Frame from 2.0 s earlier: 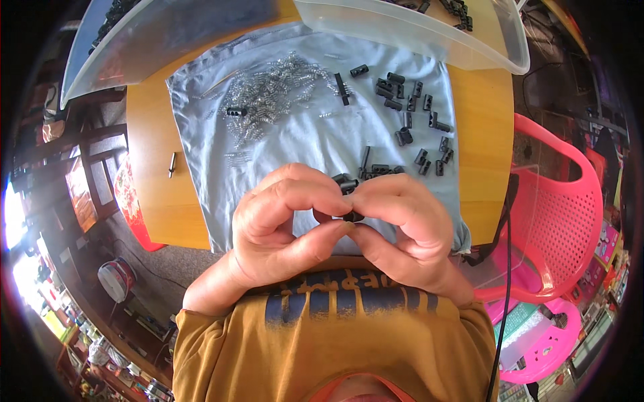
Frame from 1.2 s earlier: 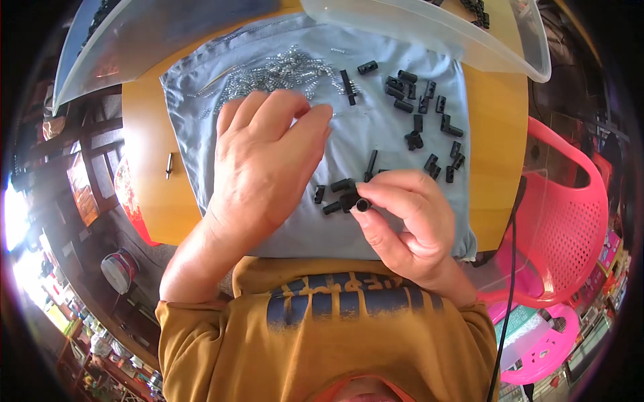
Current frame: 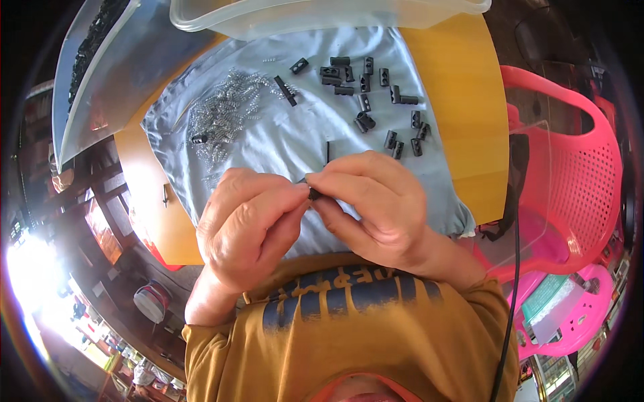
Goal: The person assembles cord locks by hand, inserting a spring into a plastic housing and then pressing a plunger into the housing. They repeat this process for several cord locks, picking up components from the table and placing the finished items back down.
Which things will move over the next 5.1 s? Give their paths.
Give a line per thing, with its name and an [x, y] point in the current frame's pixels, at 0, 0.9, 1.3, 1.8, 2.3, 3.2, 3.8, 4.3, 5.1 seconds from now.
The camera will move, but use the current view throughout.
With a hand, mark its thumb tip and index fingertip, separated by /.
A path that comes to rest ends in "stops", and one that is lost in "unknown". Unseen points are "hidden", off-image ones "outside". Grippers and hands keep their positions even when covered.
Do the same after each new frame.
black cord lock housing: [314, 194] hidden hidden hidden hidden [307, 302] [321, 330] [324, 328] [318, 325]
small clump of black housings: [364, 122] [364, 122] [353, 133] [337, 152] [341, 148] [346, 142] stops
left hand: [298, 197]/[301, 186] [289, 174]/[298, 156] [334, 180]/[358, 145] [312, 186]/[338, 158] [340, 168]/[361, 132] [310, 203]/[313, 167] [300, 232]/[307, 214] [310, 228]/[314, 209] [329, 212]/[337, 182]
right hand: [321, 199]/[317, 178] [306, 290]/[301, 279] [319, 294]/[313, 283] [318, 288]/[313, 280] [316, 285]/[312, 278] [314, 282]/[310, 279] [328, 312]/[323, 308] [329, 306]/[320, 308] [331, 305]/[317, 306]

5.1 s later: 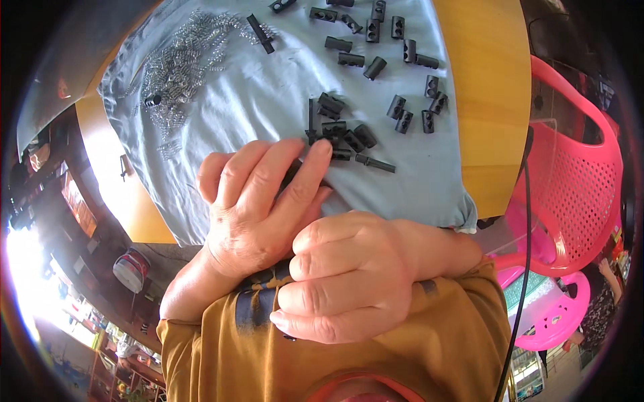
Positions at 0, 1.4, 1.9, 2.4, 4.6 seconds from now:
black cord lock housing: [290, 337] [295, 333] [297, 324] [298, 324] [298, 301]
left hand: [306, 190]/[318, 154] [269, 234]/[265, 223] [259, 224]/[253, 206] [280, 219]/[280, 194] unknown
right hand: [305, 314]/[288, 314] [305, 312]/[299, 307] [299, 295]/[291, 299] [304, 298]/[293, 301] [301, 285]/[281, 285]

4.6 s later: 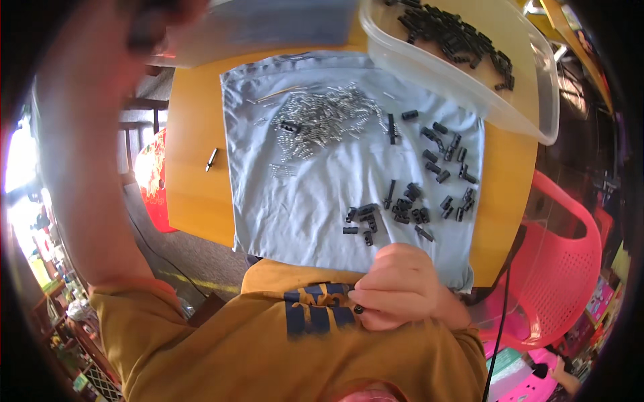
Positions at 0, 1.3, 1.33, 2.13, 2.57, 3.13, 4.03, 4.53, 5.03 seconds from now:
black cord lock housing: [358, 309] [348, 308] [348, 307] [353, 300] [355, 297] [359, 291] [356, 300] [356, 296] [360, 293]
handful of black plastic parts: [149, 28] [344, 170] [344, 170] [351, 182] [351, 181] [352, 180] [336, 175] [354, 166] [354, 166]
left hand: outside [343, 193]/[357, 172] [346, 193]/[360, 172] [331, 176]/[343, 168] [366, 172]/[376, 160] [347, 186]/[354, 177] [331, 228]/[337, 199] [325, 242]/[338, 232] [306, 239]/[319, 233]
right hand: [359, 300]/[356, 292] [351, 295]/[352, 293] [352, 295]/[353, 292] [357, 287]/[360, 281] [356, 284]/[365, 279] [358, 286]/[366, 275] [356, 286]/[356, 279] [356, 281]/[356, 275] [356, 277]/[357, 272]

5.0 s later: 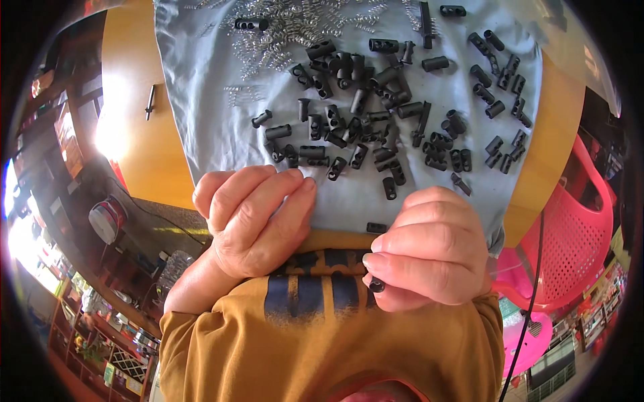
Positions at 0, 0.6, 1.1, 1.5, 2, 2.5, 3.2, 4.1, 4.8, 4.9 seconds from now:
black cord lock housing: [376, 285] [388, 263] [416, 217] [400, 212] [407, 208] [406, 203] [398, 204] [391, 204] [377, 205] [378, 207]
small metal spring: hidden hidden [416, 217] [400, 212] [406, 208] [406, 203] [397, 203] hidden hidden hidden
black cord lock plunger: hidden hidden hidden [384, 207] [390, 204] [387, 186] [390, 197] [390, 203] [374, 204] hidden
left hand: [292, 193]/[309, 188] [305, 158]/[332, 136] [321, 131]/[332, 119] [351, 201]/[383, 185] [358, 198]/[406, 186] [374, 198]/[393, 165] [374, 198]/[395, 178] [371, 193]/[401, 189] [335, 198]/[394, 193] [342, 197]/[397, 193]
right hand: [370, 257]/[373, 258] [378, 252]/[382, 243] [400, 217]/[417, 201] [389, 214]/[410, 193] [398, 213]/[420, 199] [396, 216]/[414, 198] [389, 219]/[412, 201] [385, 215]/[405, 200] [380, 225]/[396, 211] [381, 231]/[393, 218]

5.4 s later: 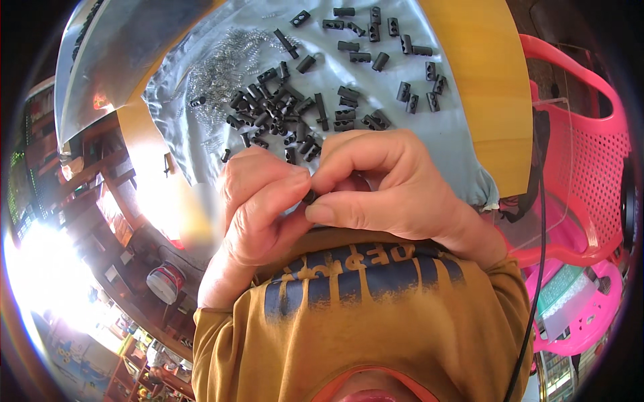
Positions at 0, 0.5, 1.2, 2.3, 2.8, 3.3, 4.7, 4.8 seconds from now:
black cord lock housing: [310, 197] [327, 201] [319, 202] [317, 210] [307, 207] [285, 193] hidden hidden
black cord lock plunger: hidden hidden hidden hidden [304, 190] [276, 176] hidden hidden
left hand: [322, 194]/[307, 175] [334, 197]/[324, 178] [331, 198]/[318, 175] [337, 205]/[323, 171] [335, 229]/[315, 152] [310, 197]/[280, 130] [235, 166]/[227, 150] [233, 164]/[225, 151]
right hand: [316, 212]/[316, 199] [327, 218]/[328, 205] [321, 221]/[320, 204] [332, 203]/[313, 204] [334, 206]/[310, 201] [334, 213]/[311, 210] [346, 239]/[328, 231] [347, 252]/[329, 244]

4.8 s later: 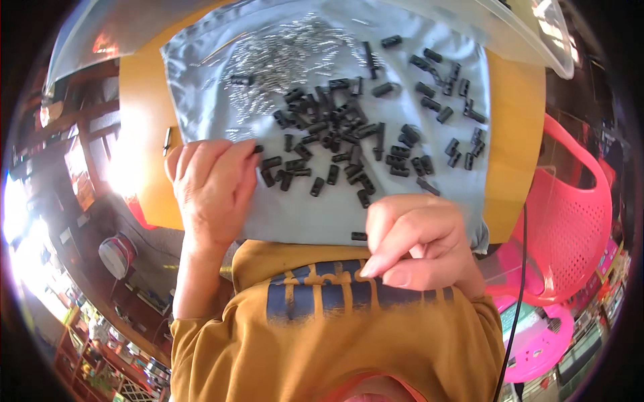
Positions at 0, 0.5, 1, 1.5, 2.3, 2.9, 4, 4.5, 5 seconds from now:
black cord lock housing: hidden hidden hidden hidden [364, 224] [363, 230] [360, 220] [345, 221] [345, 220]
left hand: [250, 160]/[249, 144] [330, 184]/[351, 163] [370, 173]/[396, 138] [367, 184]/[398, 167] [337, 231]/[340, 203] [295, 198]/[297, 187] [228, 137]/[223, 133] [297, 221]/[314, 225] [309, 232]/[331, 220]
right hand: [386, 282]/[374, 274] [378, 322]/[383, 319] [376, 317]/[373, 317] [404, 281]/[402, 280] [362, 231]/[367, 210] [360, 234]/[359, 217] [357, 227]/[360, 207] [348, 220]/[354, 207] [348, 221]/[356, 207]

